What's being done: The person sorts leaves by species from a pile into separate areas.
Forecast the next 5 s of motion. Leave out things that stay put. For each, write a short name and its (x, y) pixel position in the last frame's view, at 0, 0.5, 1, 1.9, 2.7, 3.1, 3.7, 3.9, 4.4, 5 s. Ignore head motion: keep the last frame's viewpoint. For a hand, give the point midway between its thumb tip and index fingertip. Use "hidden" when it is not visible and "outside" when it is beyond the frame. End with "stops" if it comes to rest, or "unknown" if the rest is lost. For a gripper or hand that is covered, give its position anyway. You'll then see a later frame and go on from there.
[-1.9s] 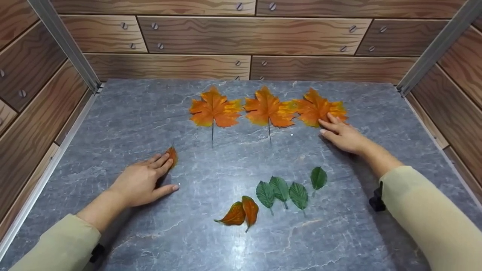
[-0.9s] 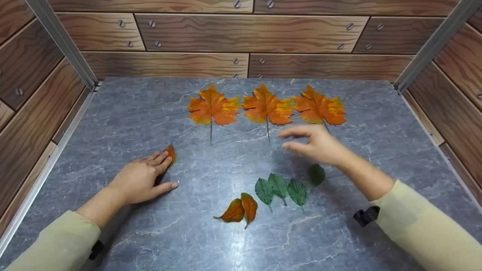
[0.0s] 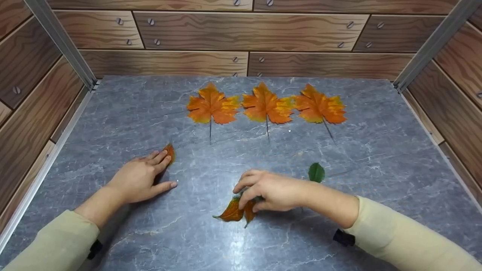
small orange leaf: (249, 212) (254, 209) (257, 211) (207, 157) (188, 149) stops
right hand: (253, 212) (258, 214) (263, 217) (218, 157) (201, 147) (200, 148) (213, 158) (220, 172) (235, 204) (239, 216)

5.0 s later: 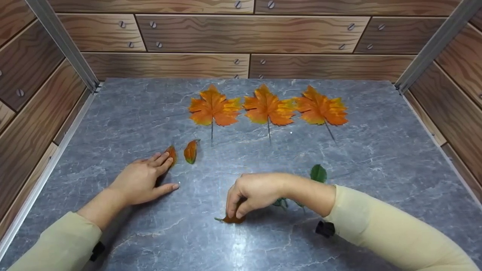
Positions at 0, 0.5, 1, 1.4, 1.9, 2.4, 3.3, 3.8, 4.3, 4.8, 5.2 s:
small orange leaf: (233, 218) (230, 200) (216, 164) (206, 150) stops
right hand: (241, 218) (232, 199) (223, 162) (217, 148) (216, 150) (215, 150) (216, 153) (230, 151) (282, 147) (314, 169) (316, 176)

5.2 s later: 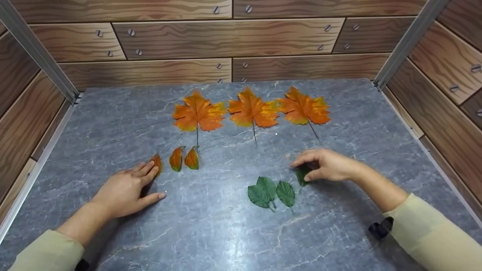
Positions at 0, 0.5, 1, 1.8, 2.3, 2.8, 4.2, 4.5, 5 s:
green leaf: (303, 175) (303, 175) (303, 175) (302, 174) (301, 172) (302, 172) (290, 146) stops
right hand: (302, 175) (302, 175) (306, 169) (307, 171) (304, 172) (305, 172) (297, 147) (294, 148) (298, 148)

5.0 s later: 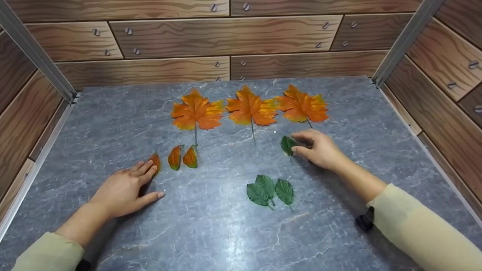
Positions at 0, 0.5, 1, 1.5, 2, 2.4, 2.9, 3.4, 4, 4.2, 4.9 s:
left hand: (170, 182) (170, 182) (170, 180) (198, 167) (255, 179) (262, 184) (264, 190) (263, 193) (262, 194) (261, 196) (257, 199)
right hand: (297, 146) (299, 161) stops

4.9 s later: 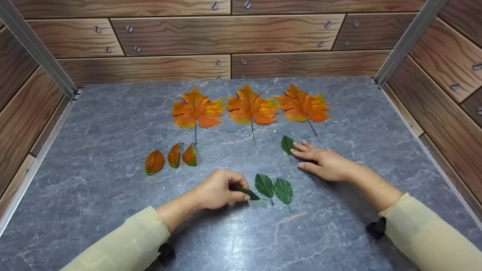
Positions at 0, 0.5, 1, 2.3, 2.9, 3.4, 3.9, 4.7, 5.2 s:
green leaf: (248, 193) (242, 160) (259, 142) (271, 145) stops
left hand: (255, 198) (254, 167) (265, 140) (278, 148) (274, 151) (267, 174) (270, 180) stops

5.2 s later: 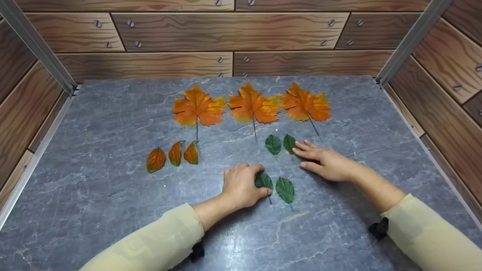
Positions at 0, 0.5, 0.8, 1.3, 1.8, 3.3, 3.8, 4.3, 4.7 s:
green leaf: (264, 182) (262, 181) (261, 181) (260, 177) (259, 150) (260, 145) stops
left hand: (274, 182) (273, 182) (273, 183) (270, 179) (266, 153) (265, 147) (265, 144) (282, 163) (290, 173)

